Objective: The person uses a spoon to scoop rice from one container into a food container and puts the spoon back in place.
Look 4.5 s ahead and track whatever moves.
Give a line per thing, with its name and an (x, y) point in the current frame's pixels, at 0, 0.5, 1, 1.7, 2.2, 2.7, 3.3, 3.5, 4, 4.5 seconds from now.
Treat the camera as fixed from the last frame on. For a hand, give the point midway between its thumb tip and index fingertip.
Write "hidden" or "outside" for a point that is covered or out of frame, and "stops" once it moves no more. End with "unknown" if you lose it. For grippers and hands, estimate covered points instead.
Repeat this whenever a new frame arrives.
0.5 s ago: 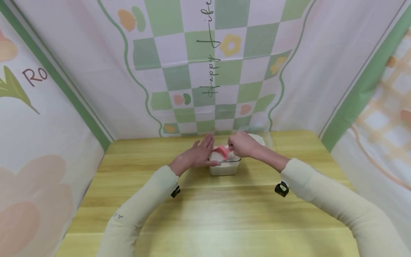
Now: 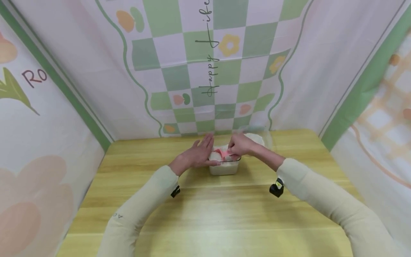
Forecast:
pink plastic scoop: (222, 153) (223, 151) (226, 149) (233, 145) (237, 143) (244, 140) (255, 135) (257, 134) stops
right hand: (240, 154) (246, 152) (251, 151) (259, 148) (263, 146) (270, 143) (281, 138) (283, 137) stops

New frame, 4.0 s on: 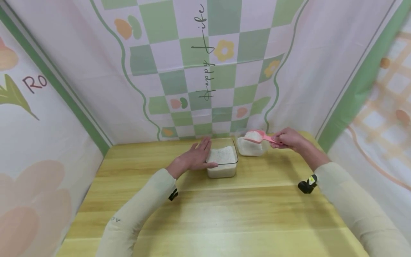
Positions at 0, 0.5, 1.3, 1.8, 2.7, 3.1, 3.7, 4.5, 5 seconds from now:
pink plastic scoop: (258, 136) (257, 137) (257, 137) (258, 137) (259, 137) (254, 136) (235, 139) (221, 146) (225, 153)
right hand: (281, 139) (281, 140) (279, 139) (279, 140) (281, 139) (277, 139) (259, 140) (240, 147) (242, 149)

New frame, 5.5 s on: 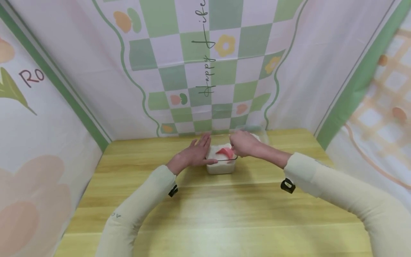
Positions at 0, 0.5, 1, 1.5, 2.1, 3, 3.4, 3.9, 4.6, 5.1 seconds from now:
pink plastic scoop: (226, 152) (221, 152) (221, 152) (222, 151) (225, 148) (236, 140) (243, 138) (253, 135) (259, 132) (260, 132)
right hand: (246, 149) (239, 153) (239, 153) (245, 151) (250, 150) (262, 144) (269, 141) (279, 139) (282, 136) (282, 136)

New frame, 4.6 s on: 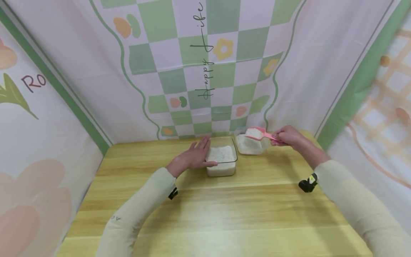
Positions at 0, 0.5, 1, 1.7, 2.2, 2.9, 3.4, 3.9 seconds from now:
pink plastic scoop: (258, 133) (259, 134) (261, 133) (262, 133) (262, 133) (257, 133) (243, 137) (227, 144)
right hand: (282, 138) (282, 137) (283, 137) (283, 136) (281, 138) (280, 137) (266, 138) (251, 144)

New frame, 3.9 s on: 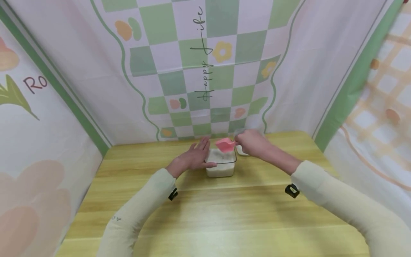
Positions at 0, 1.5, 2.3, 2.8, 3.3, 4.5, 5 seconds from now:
pink plastic scoop: (226, 145) (220, 155) (222, 153) (225, 151) (228, 148) (249, 139) (254, 138)
right hand: (250, 145) (236, 155) (246, 154) (250, 153) (254, 150) (274, 143) (279, 141)

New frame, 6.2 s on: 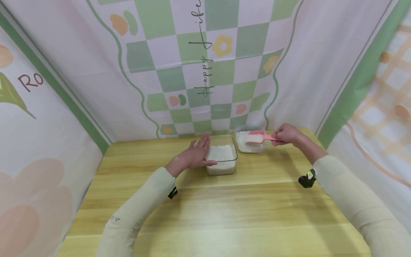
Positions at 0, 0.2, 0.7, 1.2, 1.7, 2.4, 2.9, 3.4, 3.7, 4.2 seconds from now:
pink plastic scoop: (258, 137) (259, 137) (263, 137) (268, 135) (260, 128) (233, 140) (224, 142) (217, 148) (218, 152) (220, 154)
right hand: (281, 138) (283, 138) (286, 138) (290, 138) (283, 132) (256, 140) (246, 142) (239, 147) (240, 149) (238, 153)

